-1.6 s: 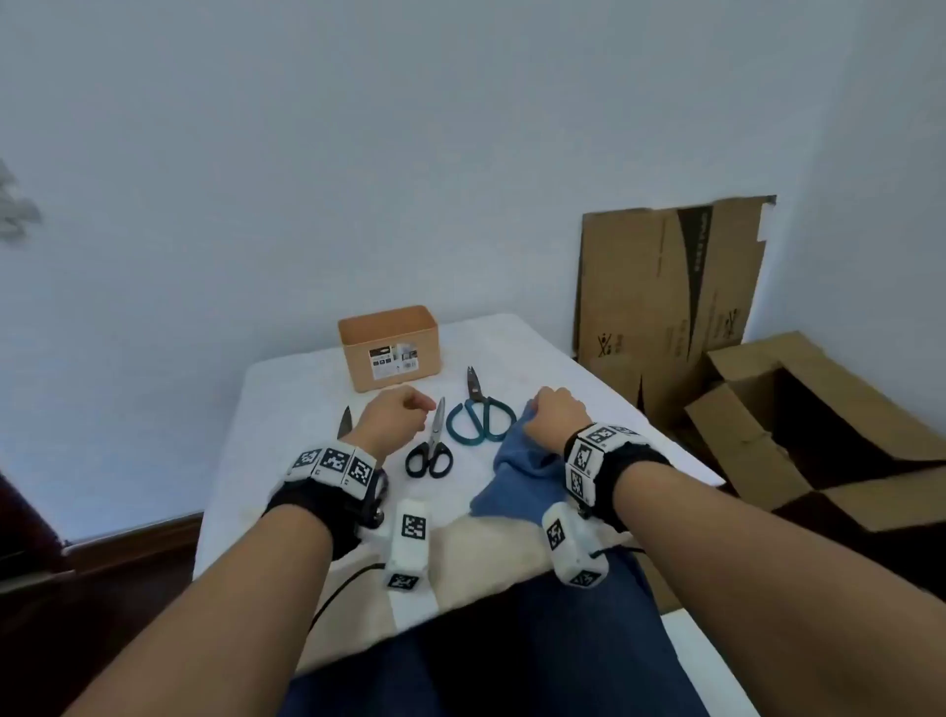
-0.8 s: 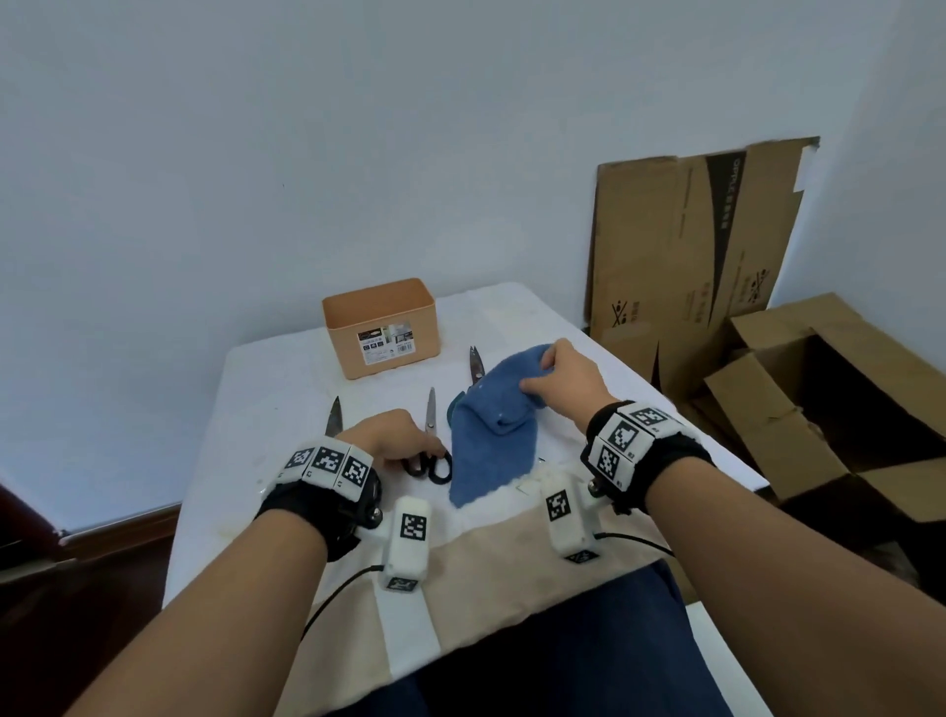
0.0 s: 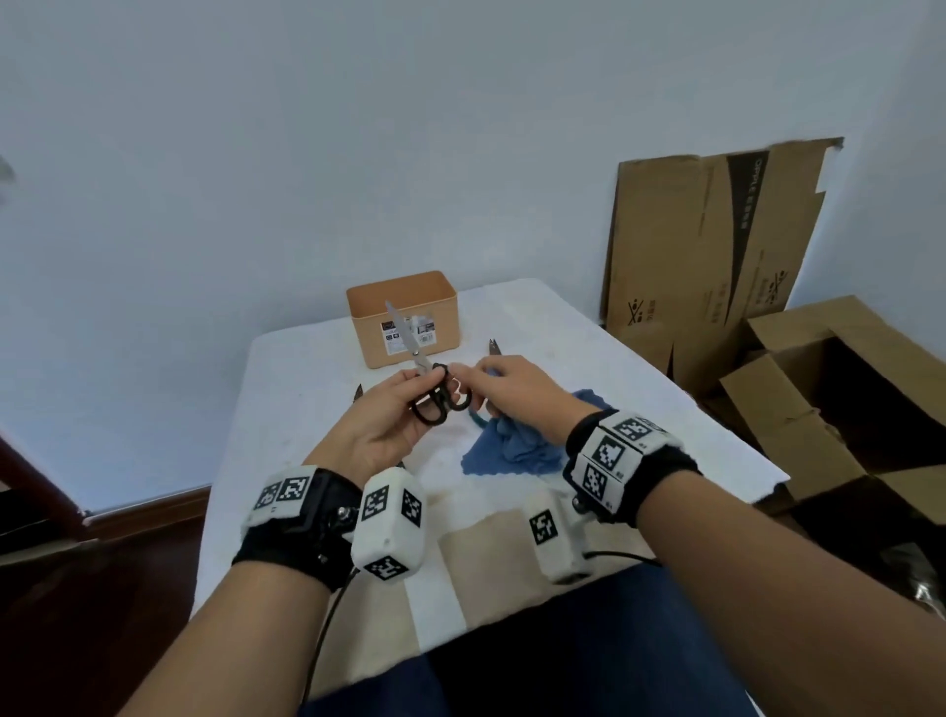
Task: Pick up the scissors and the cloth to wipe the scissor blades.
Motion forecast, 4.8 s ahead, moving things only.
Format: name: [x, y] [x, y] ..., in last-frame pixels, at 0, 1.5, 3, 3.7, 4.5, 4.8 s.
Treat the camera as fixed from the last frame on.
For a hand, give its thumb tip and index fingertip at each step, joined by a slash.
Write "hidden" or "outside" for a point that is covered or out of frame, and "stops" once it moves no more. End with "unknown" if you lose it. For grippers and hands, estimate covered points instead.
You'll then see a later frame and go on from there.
black-handled silver scissors: [424, 368] [452, 432] [467, 429] [462, 427] [468, 416] [468, 416]
blue cloth: [517, 442] [496, 435] stops
left hand: [441, 372]/[444, 369] [454, 429]/[458, 438] [464, 428]/[470, 439] [459, 424]/[461, 435] [467, 414]/[471, 428] [467, 417]/[469, 427]
right hand: [452, 368]/[468, 394] [464, 409]/[467, 407] [485, 382]/[495, 407] [478, 393]/[481, 392] [471, 388]/[492, 418] [476, 386]/[500, 421]

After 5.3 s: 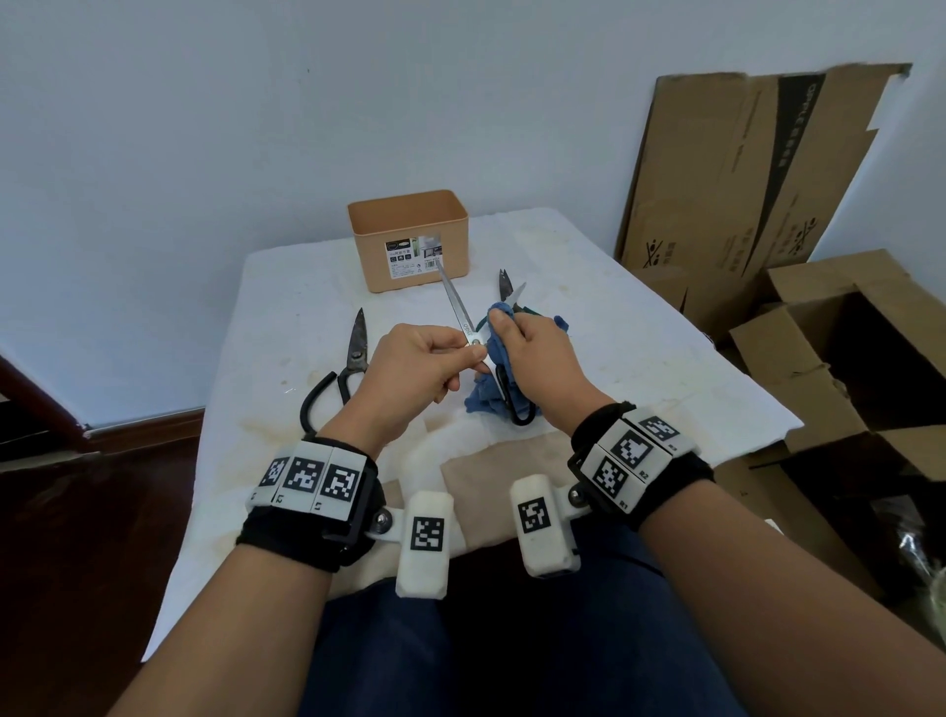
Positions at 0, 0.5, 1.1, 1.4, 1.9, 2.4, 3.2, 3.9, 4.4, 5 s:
black-handled silver scissors: [476, 343] [477, 349] [471, 359] [472, 351] [470, 356] [466, 360] [468, 354] [461, 365] [448, 351] [446, 343]
blue cloth: [500, 367] [505, 367] [509, 362] [508, 360] [509, 365] [509, 369] [513, 364] [517, 365] [522, 361] [531, 347]
left hand: [476, 348]/[478, 359] [476, 342]/[476, 360] [478, 347]/[482, 361] [472, 334]/[478, 351] [474, 340]/[468, 359] [469, 354]/[457, 376] [471, 351]/[456, 384] [464, 362]/[446, 396] [456, 348]/[438, 383] [450, 336]/[438, 370]
right hand: [495, 308]/[506, 349] [490, 304]/[500, 342] [490, 317]/[486, 329] [486, 314]/[486, 326] [486, 318]/[490, 342] [483, 327]/[498, 357] [498, 300]/[511, 331] [516, 302]/[534, 334] [543, 295]/[553, 302] [559, 268]/[565, 282]

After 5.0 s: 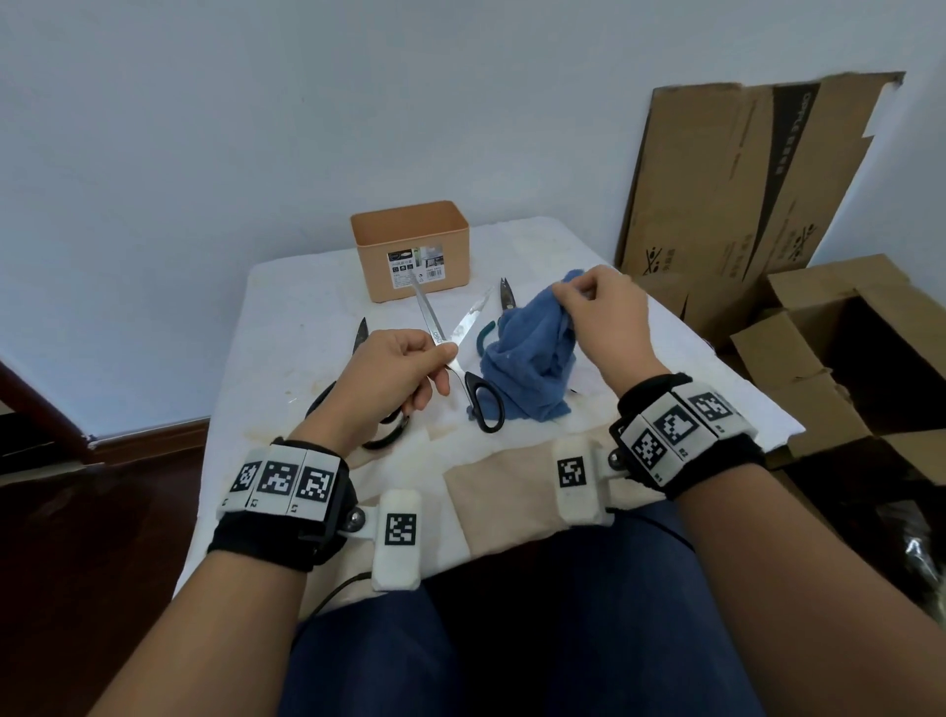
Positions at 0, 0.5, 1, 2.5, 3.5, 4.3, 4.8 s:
black-handled silver scissors: [448, 352] [446, 344] [461, 345] [474, 348] [457, 356] [470, 356] [472, 360]
blue cloth: [532, 355] [508, 364] [500, 368] [514, 359] [526, 355] [511, 370] [514, 367]
left hand: [452, 345]/[440, 379] [451, 337]/[440, 370] [464, 341]/[456, 367] [479, 343]/[467, 376] [465, 351]/[446, 391] [478, 349]/[457, 385] [480, 354]/[460, 389]
right hand: [559, 277]/[565, 291] [504, 311]/[493, 307] [473, 322]/[477, 327] [498, 299]/[515, 309] [540, 290]/[553, 291] [499, 313]/[512, 328] [517, 307]/[530, 323]

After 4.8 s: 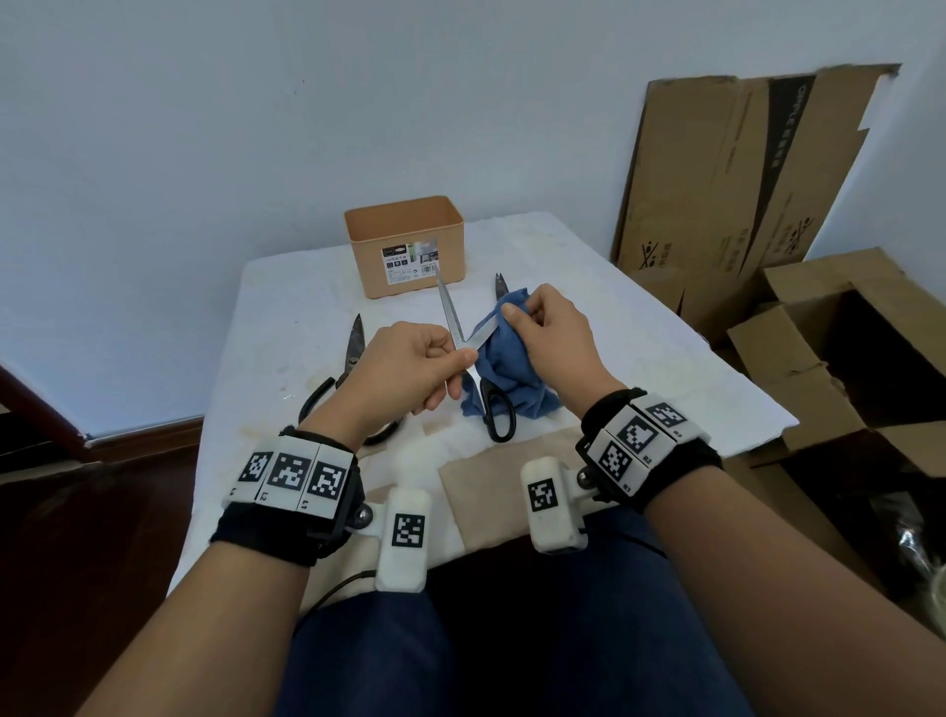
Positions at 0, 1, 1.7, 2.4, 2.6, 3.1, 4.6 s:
black-handled silver scissors: [466, 355] [443, 339] [462, 373] [472, 341] [477, 331] [472, 327] [472, 344]
blue cloth: [508, 362] [532, 344] [505, 370] [503, 366] [497, 366] [501, 366] [507, 368]
left hand: [474, 348]/[454, 384] [451, 341]/[439, 361] [458, 374]/[459, 384] [435, 327]/[458, 333] [434, 315]/[462, 324] [454, 305]/[467, 319] [475, 342]/[481, 335]
right hand: [511, 302]/[524, 317] [579, 263]/[584, 265] [473, 335]/[465, 327] [491, 317]/[475, 306] [493, 308]/[479, 298] [490, 312]/[481, 300] [476, 320]/[499, 333]

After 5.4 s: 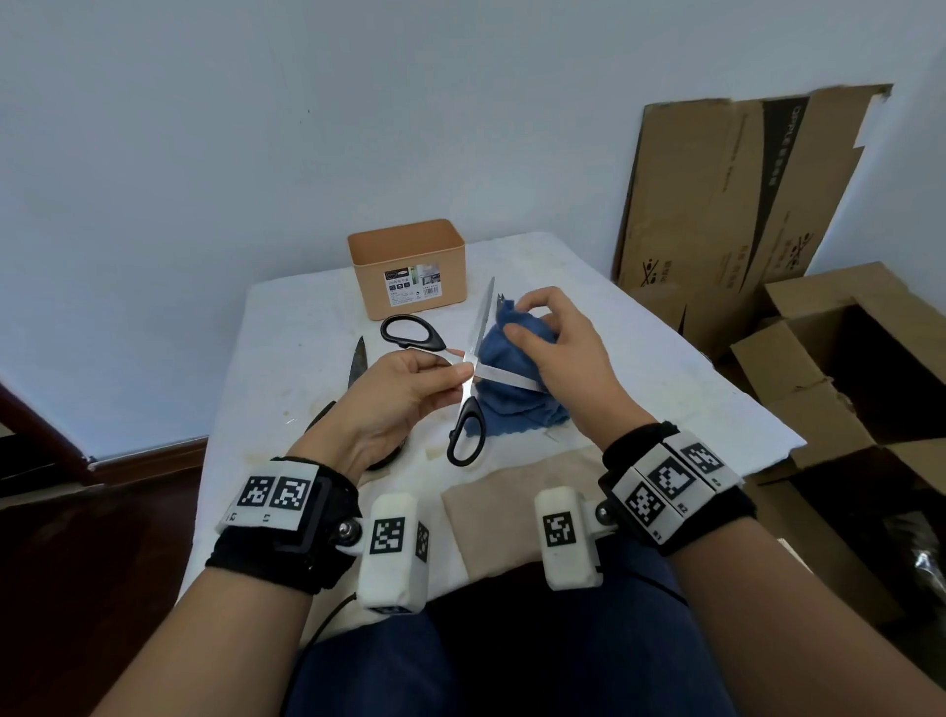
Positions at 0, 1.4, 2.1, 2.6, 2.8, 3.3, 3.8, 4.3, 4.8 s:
black-handled silver scissors: [471, 370] [478, 370] [480, 378] [468, 377] [474, 380] [481, 391] [489, 402] [481, 395] [475, 390]
blue cloth: [516, 375] [515, 394] [515, 396] [512, 392] [515, 400] [511, 392] [517, 386] [524, 376] [515, 369]
left hand: [468, 372]/[476, 370] [475, 368]/[479, 363] [479, 378]/[487, 373] [465, 378]/[476, 376] [474, 378]/[482, 376] [489, 390]/[496, 379] [492, 404]/[499, 394] [481, 399]/[491, 401] [477, 393]/[485, 397]
right hand: [509, 323]/[513, 312] [482, 334]/[495, 357] [492, 327]/[502, 354] [493, 332]/[501, 344] [473, 354]/[490, 353] [482, 343]/[498, 355] [495, 333]/[514, 352] [539, 303]/[535, 329] [529, 330]/[527, 312]

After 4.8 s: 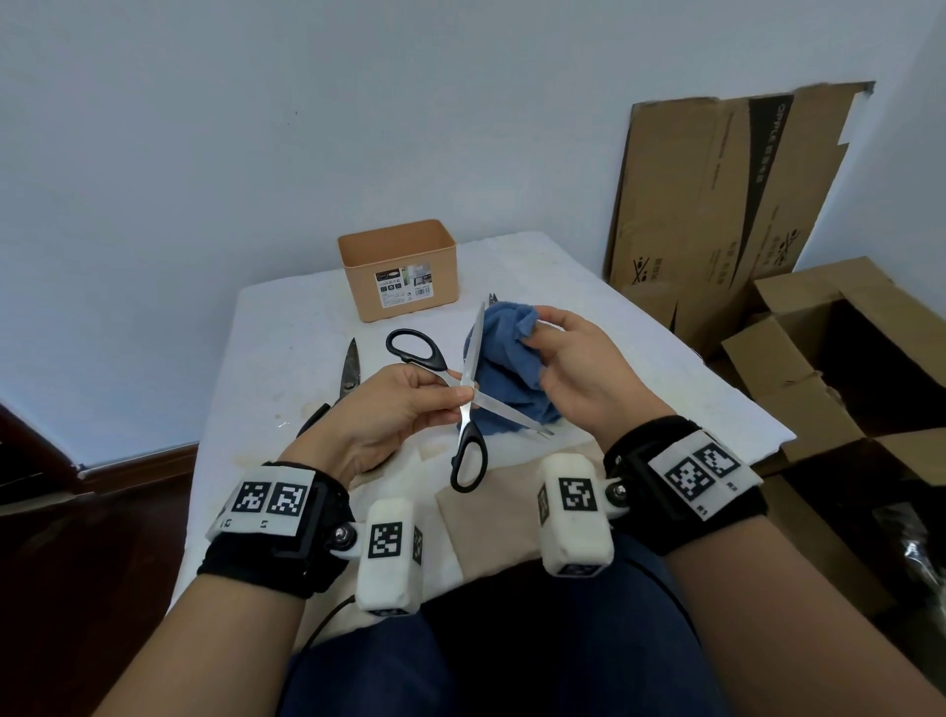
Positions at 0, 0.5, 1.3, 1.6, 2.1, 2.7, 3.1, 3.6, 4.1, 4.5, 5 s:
black-handled silver scissors: [467, 390] [478, 378] [479, 391] [478, 398] [478, 406] [469, 382] [467, 379] [467, 379] [470, 383] [473, 398] [436, 363]
blue cloth: [507, 368] [503, 375] [510, 377] [512, 377] [515, 375] [523, 348] [517, 374] [512, 392] [513, 387] [521, 384] [531, 388]
left hand: [469, 393]/[477, 397] [484, 381]/[489, 384] [488, 394]/[487, 393] [487, 402]/[491, 404] [485, 409]/[485, 417] [472, 381]/[477, 388] [474, 378]/[473, 388] [475, 379]/[473, 390] [476, 386]/[476, 385] [479, 401]/[485, 401] [438, 361]/[443, 362]
right hand: [520, 329]/[518, 311] [491, 342]/[496, 364] [489, 336]/[513, 354] [487, 329]/[510, 353] [504, 318]/[521, 351] [537, 304]/[548, 278] [516, 324]/[508, 317] [478, 342]/[486, 344] [474, 328]/[499, 337] [489, 313]/[511, 326] [534, 306]/[546, 319]

